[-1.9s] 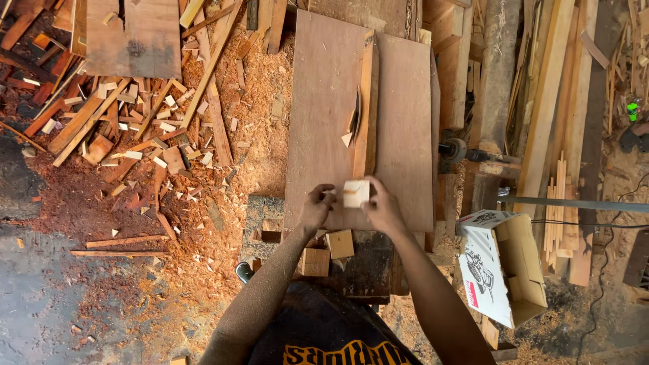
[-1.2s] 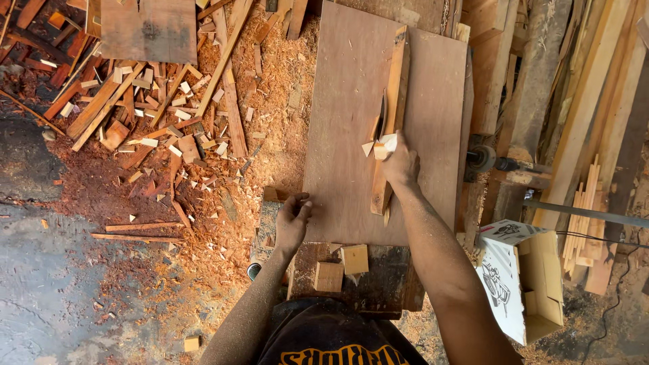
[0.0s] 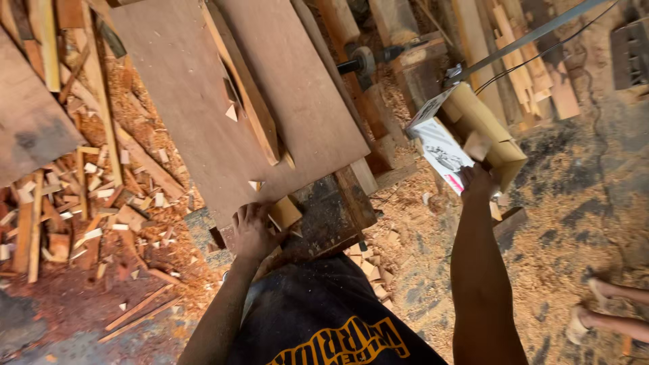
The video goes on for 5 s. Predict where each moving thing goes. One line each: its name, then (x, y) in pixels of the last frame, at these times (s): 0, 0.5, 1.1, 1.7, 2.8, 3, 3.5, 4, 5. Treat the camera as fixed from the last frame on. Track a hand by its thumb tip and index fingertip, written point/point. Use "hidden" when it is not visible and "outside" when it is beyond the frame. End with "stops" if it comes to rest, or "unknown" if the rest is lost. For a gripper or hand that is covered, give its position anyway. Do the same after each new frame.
yellowish wooden block: (285, 213) (278, 192) (285, 154) (273, 129) (263, 107) (286, 174) (295, 200) (281, 200) (216, 80)
left hand: (287, 232)/(270, 207) (272, 216)/(270, 196) (261, 186)/(242, 162) (262, 170)/(237, 144) (224, 195)/(215, 186) (240, 189)/(235, 180) (275, 209)/(269, 203) (248, 227)/(246, 216) (183, 81)/(182, 85)
right hand: (477, 163)/(489, 164) (293, 189)/(286, 170) (267, 164)/(264, 132) (249, 138)/(240, 105) (245, 115)/(236, 85) (268, 189)/(259, 155) (276, 225)/(269, 191) (258, 225)/(259, 192) (291, 217)/(295, 200)

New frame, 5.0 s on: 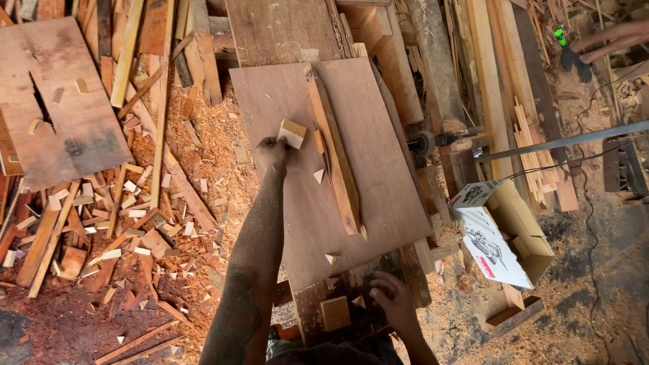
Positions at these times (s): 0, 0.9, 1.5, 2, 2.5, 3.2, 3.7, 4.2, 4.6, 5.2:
yellowish wooden block: (292, 134) (303, 187) (290, 157) (298, 229) (340, 292) (349, 268) (341, 211) (335, 180) (324, 168) (361, 258)
left hand: (282, 141)/(280, 144) (295, 178)/(293, 177) (280, 162)/(279, 165) (287, 222)/(287, 223) (335, 277)/(329, 272) (336, 263)/(344, 254) (350, 248)/(332, 224) (338, 227)/(317, 208) (327, 268)/(314, 251) (359, 264)/(349, 260)
right hand: (373, 292)/(375, 274) (403, 313)/(404, 296) (382, 301)/(380, 281) (407, 301)/(408, 287) (348, 310)/(345, 275) (359, 285)/(356, 248) (351, 224)/(350, 193) (345, 190)/(343, 160) (335, 176)/(332, 148) (369, 276)/(375, 244)

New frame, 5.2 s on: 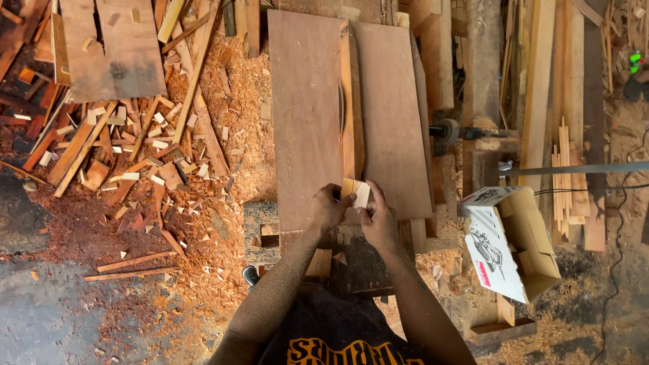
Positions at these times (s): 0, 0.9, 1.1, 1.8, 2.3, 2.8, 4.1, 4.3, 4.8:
yellowish wooden block: (355, 193) (349, 188) (353, 165) (347, 118) (348, 168) (376, 198) (349, 165) (346, 142) (347, 116)
left hand: (352, 198)/(344, 196) (339, 188)/(340, 180) (340, 186)/(337, 179) (342, 189)/(331, 170) (329, 203)/(329, 199) (356, 233)/(363, 229) (359, 201)/(345, 172) (357, 180)/(341, 151) (348, 208)/(343, 188)
right hand: (359, 210)/(371, 181) (357, 197)/(359, 167) (359, 175)/(364, 151) (351, 122)/(355, 100) (351, 172)/(356, 147) (377, 212)/(392, 192) (354, 175)/(360, 148) (349, 150)/(356, 123) (352, 122)/(358, 97)

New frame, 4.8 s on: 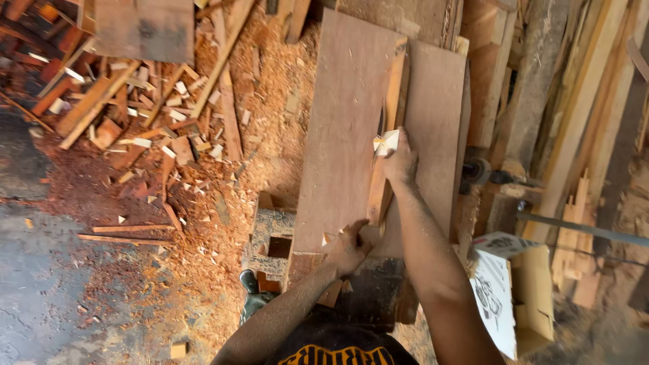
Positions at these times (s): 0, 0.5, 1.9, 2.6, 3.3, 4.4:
yellowish wooden block: (386, 143) (368, 228) (364, 286) (560, 312) hidden hidden
brown wooden block: (331, 293) (331, 293) hidden (337, 270) (349, 269) (377, 183)
left hand: (368, 242)/(366, 218) (344, 238)/(344, 226) (351, 274)/(352, 271) (355, 297)/(350, 266) (345, 278)/(350, 262) (373, 229)/(363, 192)
right hand: (390, 151)/(402, 127) (374, 244)/(383, 217) (368, 295)/(374, 269) (503, 313)/(507, 309) (359, 299)/(377, 263) (379, 197)/(390, 167)

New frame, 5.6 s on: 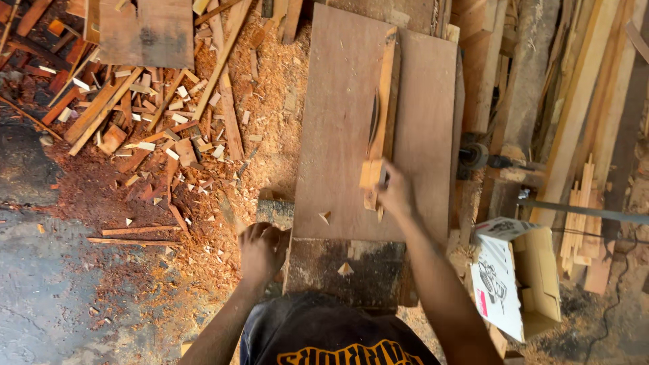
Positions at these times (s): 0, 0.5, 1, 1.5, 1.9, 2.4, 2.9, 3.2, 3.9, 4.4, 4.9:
brown wooden block: (372, 174) (375, 247) (401, 238) (371, 240) (374, 214) (376, 174) (379, 145) (380, 130) (372, 257) (369, 269) (395, 257)
thin wooden wedge offcut: hidden hidden (220, 88) (146, 58) stops
left hand: (284, 236)/(284, 228) (374, 249)/(361, 242) (280, 188)/(272, 184) (364, 239)/(373, 230) (356, 214)/(353, 196) (373, 225)/(364, 187) (369, 205)/(355, 173) (395, 307)/(427, 314) (366, 260)/(353, 234) (367, 281)/(354, 267) (338, 218)/(338, 208)
right hand: (375, 183)/(382, 154) (375, 265)/(397, 236) (395, 258)/(419, 240) (385, 259)/(400, 236) (378, 231)/(384, 199) (383, 188)/(390, 157) (389, 157)/(393, 129) (389, 143)/(394, 116) (373, 273)/(387, 246) (372, 271)/(379, 256) (398, 270)/(402, 261)

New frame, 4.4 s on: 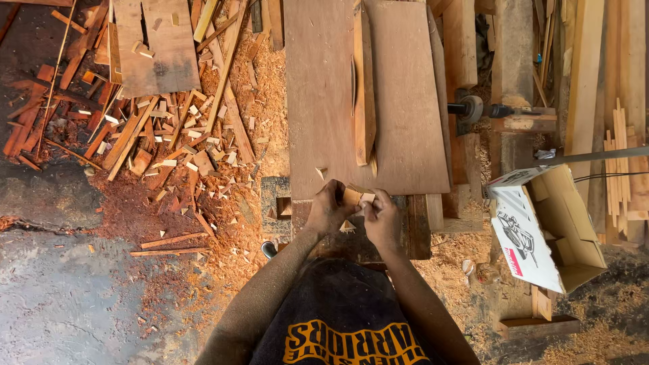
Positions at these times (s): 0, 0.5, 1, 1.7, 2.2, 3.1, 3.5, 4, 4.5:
brown wooden block: (360, 199) (384, 185) (357, 176) (355, 121) (351, 95) (368, 186) (382, 179) (357, 192) (358, 158)
left hand: (358, 208)/(344, 197) (318, 148)/(317, 140) (349, 175)/(354, 176) (367, 159)/(356, 131) (354, 166)/(347, 148) (366, 191)/(354, 191) (290, 166)/(287, 156) (342, 186)/(349, 182) (339, 162)/(341, 158)
right hand: (364, 202)/(369, 188) (388, 196)/(392, 188) (364, 187)/(367, 152) (361, 129)/(366, 104) (356, 100)/(362, 76) (373, 202)/(379, 174) (383, 193)/(399, 170) (369, 202)/(377, 172) (365, 169)/(366, 142)

